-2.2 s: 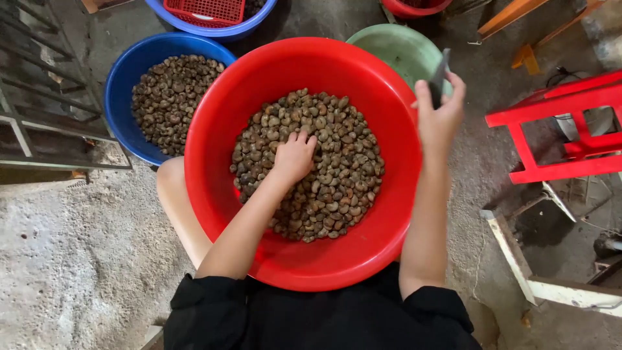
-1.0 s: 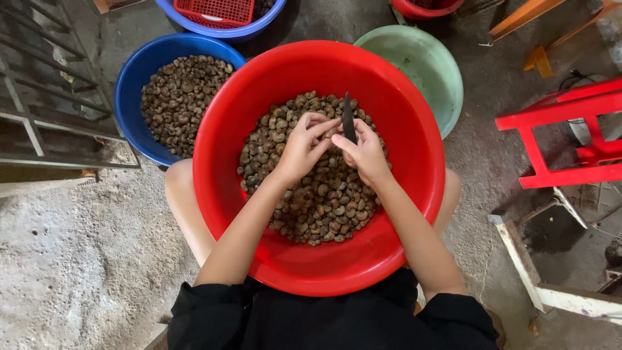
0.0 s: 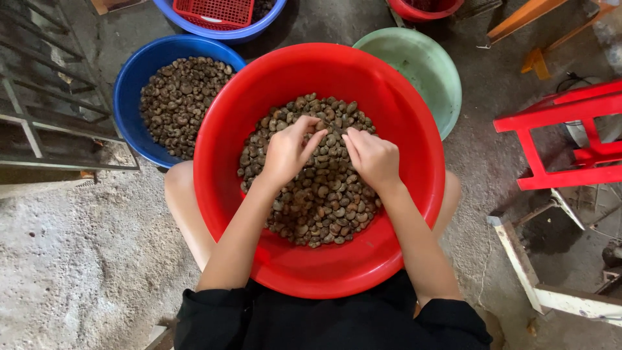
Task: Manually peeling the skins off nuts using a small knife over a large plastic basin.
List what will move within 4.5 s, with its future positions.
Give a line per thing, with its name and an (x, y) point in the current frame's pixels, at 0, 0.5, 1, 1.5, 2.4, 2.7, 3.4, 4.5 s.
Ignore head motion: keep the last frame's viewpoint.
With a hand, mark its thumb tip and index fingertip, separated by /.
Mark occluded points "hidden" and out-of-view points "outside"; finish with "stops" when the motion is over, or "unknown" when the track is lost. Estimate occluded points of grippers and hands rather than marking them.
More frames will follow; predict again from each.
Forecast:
small dark knife: (348, 128) (351, 128) (348, 126) (372, 122) (346, 139) (354, 130) (352, 132) (350, 135)
brown cashew nut: (322, 125) (326, 130) (328, 132) (344, 132) (333, 131) (326, 123) (329, 137) (324, 138)
left hand: (322, 132)/(318, 122) (328, 137)/(325, 132) (329, 138)/(325, 129) (338, 142)/(339, 129) (330, 135)/(334, 141) (323, 131)/(329, 138) (329, 146)/(324, 139) (325, 145)/(322, 142)
right hand: (344, 137)/(348, 129) (352, 134)/(358, 127) (352, 132)/(357, 126) (351, 132)/(352, 124) (344, 141)/(349, 138) (351, 134)/(356, 134) stops

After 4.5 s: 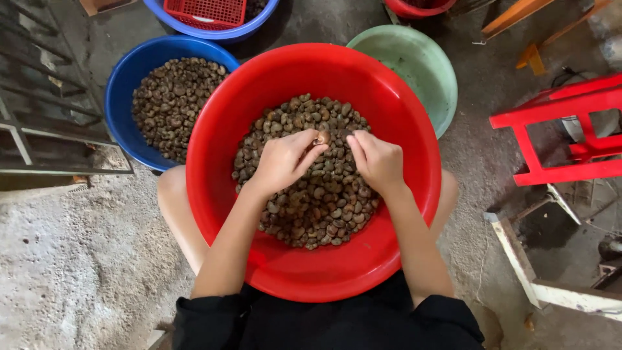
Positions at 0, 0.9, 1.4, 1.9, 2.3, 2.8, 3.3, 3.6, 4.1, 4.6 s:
small dark knife: (348, 133) (354, 133) (452, 87) (352, 132) (347, 130) (344, 123) (343, 128) (341, 125) (350, 121) (359, 127)
brown cashew nut: (322, 137) (335, 141) hidden hidden hidden hidden hidden hidden hidden hidden
brown cashew nut: hidden hidden hidden hidden (337, 139) (326, 124) (322, 120) (318, 118) (338, 131) (338, 133)
left hand: (322, 144)/(320, 141) (337, 158)/(330, 154) (309, 162)/(293, 134) (336, 182)/(330, 173) (334, 143)/(337, 131) (326, 130)/(319, 117) (319, 127)/(316, 122) (316, 125)/(313, 121) (334, 140)/(331, 127) (336, 141)/(333, 125)
right hand: (349, 139)/(354, 136) (330, 146)/(336, 131) (420, 86)/(456, 82) (356, 150)/(356, 138) (334, 150)/(345, 128) (345, 135)/(345, 137) (345, 132)/(352, 130) (345, 133)/(350, 132) (355, 129)/(349, 139) (346, 135)/(354, 124)

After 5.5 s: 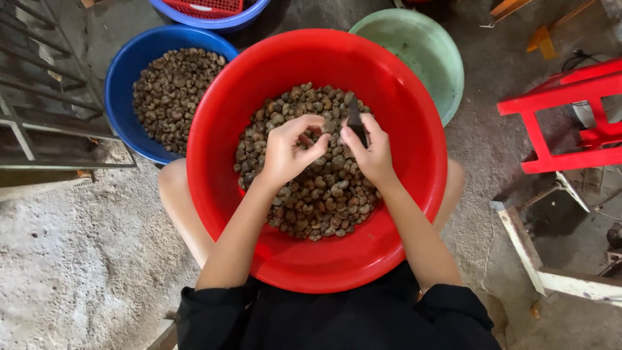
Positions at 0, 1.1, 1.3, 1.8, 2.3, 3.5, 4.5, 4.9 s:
small dark knife: (355, 118) (345, 121) (349, 117) (443, 71) (440, 78) (387, 92) (359, 106) (373, 106)
left hand: (328, 135)/(325, 121) (325, 132)/(324, 120) (329, 135)/(325, 122) (338, 168)/(331, 158) (339, 148)/(329, 116) (343, 151)/(359, 129) (342, 124)/(339, 108) (345, 131)/(344, 118)
right hand: (345, 128)/(344, 128) (353, 131)/(354, 126) (353, 124)/(350, 126) (414, 77)/(431, 63) (424, 84)/(439, 75) (378, 98)/(390, 90) (350, 121)/(348, 116) (351, 121)/(355, 112)

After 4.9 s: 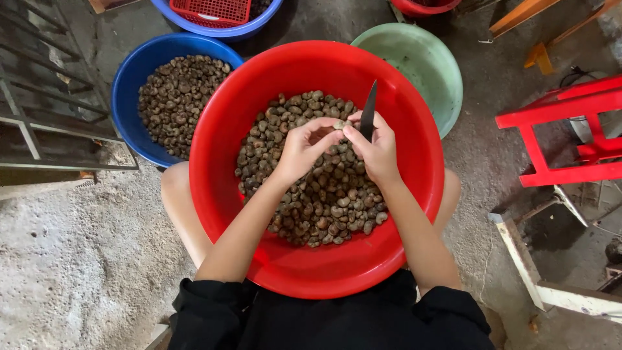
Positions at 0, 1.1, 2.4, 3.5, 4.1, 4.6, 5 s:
small dark knife: (368, 113) (344, 126) (343, 124) (370, 125) (356, 122) (351, 132) (351, 136)
brown cashew nut: (341, 125) (328, 119) (328, 125) (342, 135) (335, 125) (333, 128) (333, 144)
left hand: (341, 135)/(340, 124) (326, 126)/(328, 115) (328, 132)/(327, 124) (342, 142)/(337, 131) (335, 135)/(335, 141) (333, 136)/(334, 143) (338, 148)/(325, 154)
right hand: (347, 127)/(351, 118) (344, 133)/(357, 147) (350, 132)/(349, 126) (361, 131)/(356, 132) (359, 131)/(355, 125) (355, 140)/(361, 132) (335, 141)/(335, 139)

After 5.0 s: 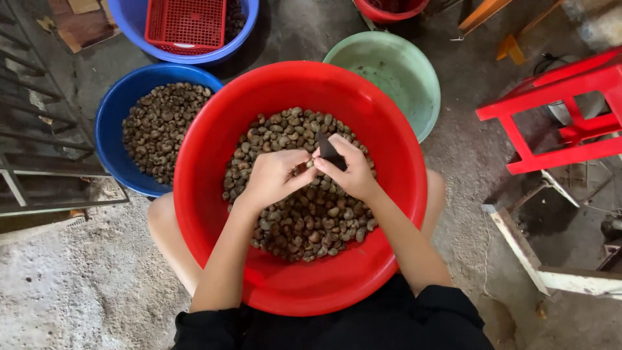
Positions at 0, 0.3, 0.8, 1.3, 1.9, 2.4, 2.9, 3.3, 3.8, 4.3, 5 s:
small dark knife: (329, 152) (339, 131) (325, 140) (333, 128) (475, 66) (528, 42) (327, 134) (353, 113) (334, 139) (336, 142) (339, 141)
brown cashew nut: (312, 161) (319, 147) (304, 138) (308, 139) hidden hidden hidden hidden hidden hidden hidden
left hand: (317, 166)/(305, 172) (319, 156)/(323, 145) (305, 146)/(306, 140) (306, 148)/(312, 144) outside unknown
right hand: (314, 158)/(314, 156) (326, 148)/(327, 144) (331, 143)/(333, 136) (336, 134)/(334, 131) (458, 75)/(466, 73) (521, 53)/(546, 17) (328, 144)/(337, 136) (344, 116)/(356, 120) (338, 147)/(342, 140) stops

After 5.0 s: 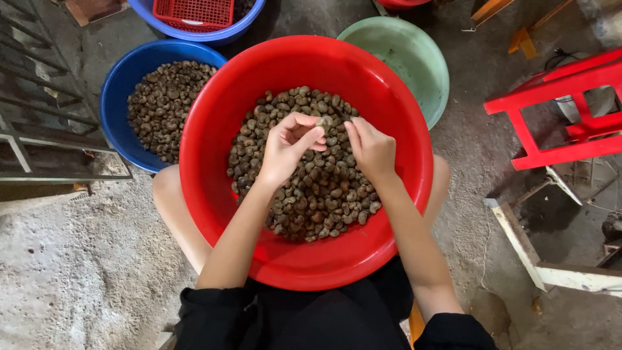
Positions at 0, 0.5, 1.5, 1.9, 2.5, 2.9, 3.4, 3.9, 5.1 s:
small dark knife: (343, 119) (348, 116) (361, 121) (349, 121) (348, 126) (341, 130) (357, 121) (356, 125) (455, 86)
brown cashew nut: (324, 122) (336, 132) (330, 135) (330, 135) (317, 130) (318, 132) (336, 144) (334, 139) hidden
left hand: (318, 128)/(317, 123) (330, 142)/(335, 130) (330, 141)/(329, 126) (331, 142)/(332, 133) (320, 138)/(325, 140) (323, 141)/(325, 138) (337, 154)/(326, 145) (335, 147)/(337, 150) (292, 151)/(288, 139)
right hand: (343, 126)/(350, 121) (342, 132)/(338, 127) (351, 135)/(349, 134) (342, 138)/(346, 134) (351, 133)/(350, 131) (346, 138)/(346, 136) (345, 137)/(344, 132) (343, 138)/(344, 133) (421, 86)/(437, 82)

